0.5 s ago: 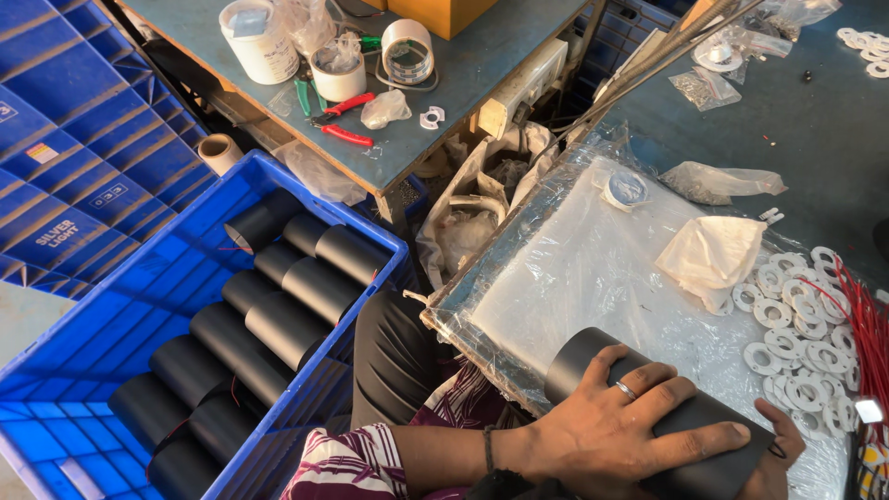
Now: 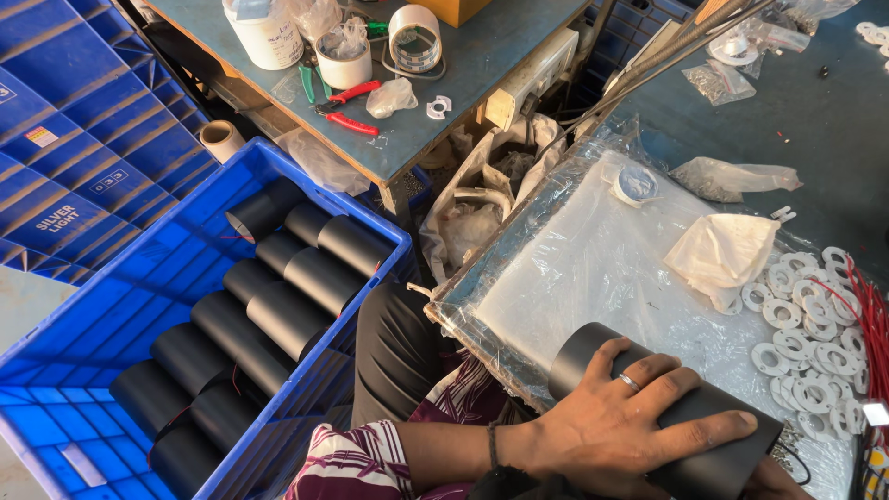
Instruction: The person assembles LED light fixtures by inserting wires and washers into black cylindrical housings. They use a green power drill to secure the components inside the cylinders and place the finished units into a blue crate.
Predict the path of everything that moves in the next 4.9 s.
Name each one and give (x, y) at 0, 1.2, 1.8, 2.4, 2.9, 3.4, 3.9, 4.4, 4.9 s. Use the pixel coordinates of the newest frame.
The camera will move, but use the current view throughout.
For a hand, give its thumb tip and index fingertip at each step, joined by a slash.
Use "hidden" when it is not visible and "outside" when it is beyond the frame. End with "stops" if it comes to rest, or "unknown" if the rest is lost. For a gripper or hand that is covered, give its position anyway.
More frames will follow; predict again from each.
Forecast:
black cylindrical LED housing with wires: (664, 412) (673, 416) (685, 421) (662, 414) (560, 287) (572, 293) (608, 241) (613, 374) (612, 357)
left hand: outside/(737, 426) outside/(760, 431) (688, 499)/(764, 440) (664, 489)/(741, 391) (496, 233)/(551, 229) (515, 248)/(563, 246) (575, 267)/(535, 194) (589, 417)/(594, 310) (619, 422)/(640, 335)
right hand: (725, 434)/(720, 417) (721, 433)/(722, 406) (746, 463)/(746, 431) (730, 449)/(738, 415) (588, 384)/(583, 361) (551, 367)/(552, 374) (702, 427)/(702, 379) (657, 340)/(672, 311) (681, 358)/(681, 343)

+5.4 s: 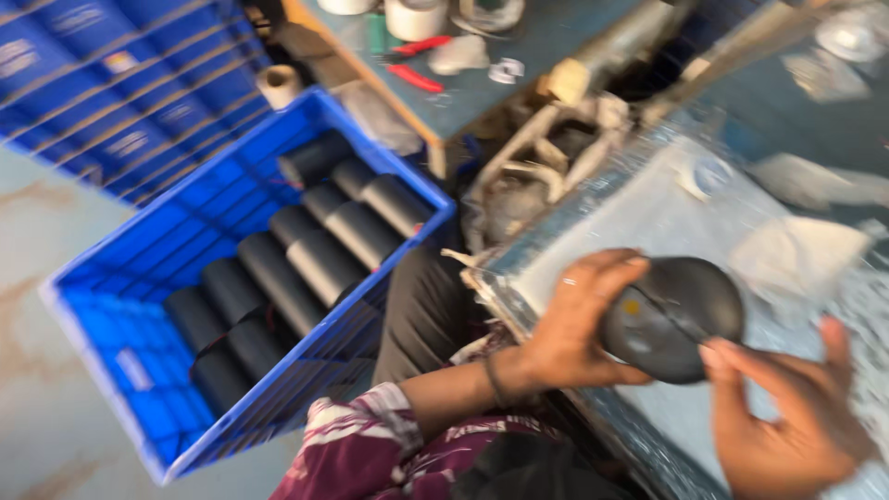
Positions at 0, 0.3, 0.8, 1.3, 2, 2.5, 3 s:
black cylindrical LED housing with wires: (671, 318) (640, 348) (625, 355) (625, 354) (624, 347) (640, 349) (707, 370)
left hand: (645, 376)/(637, 266) (624, 393)/(610, 296) (621, 396)/(634, 329) (618, 397)/(641, 331) (637, 415)/(673, 347) (643, 425)/(728, 370) (718, 393)/(795, 401)
right hand: (713, 350)/(723, 358) (662, 368)/(661, 351) (654, 357)/(648, 348) (660, 361)/(656, 351) (647, 365)/(642, 360) (674, 419)/(673, 381) (774, 420)/(771, 400)

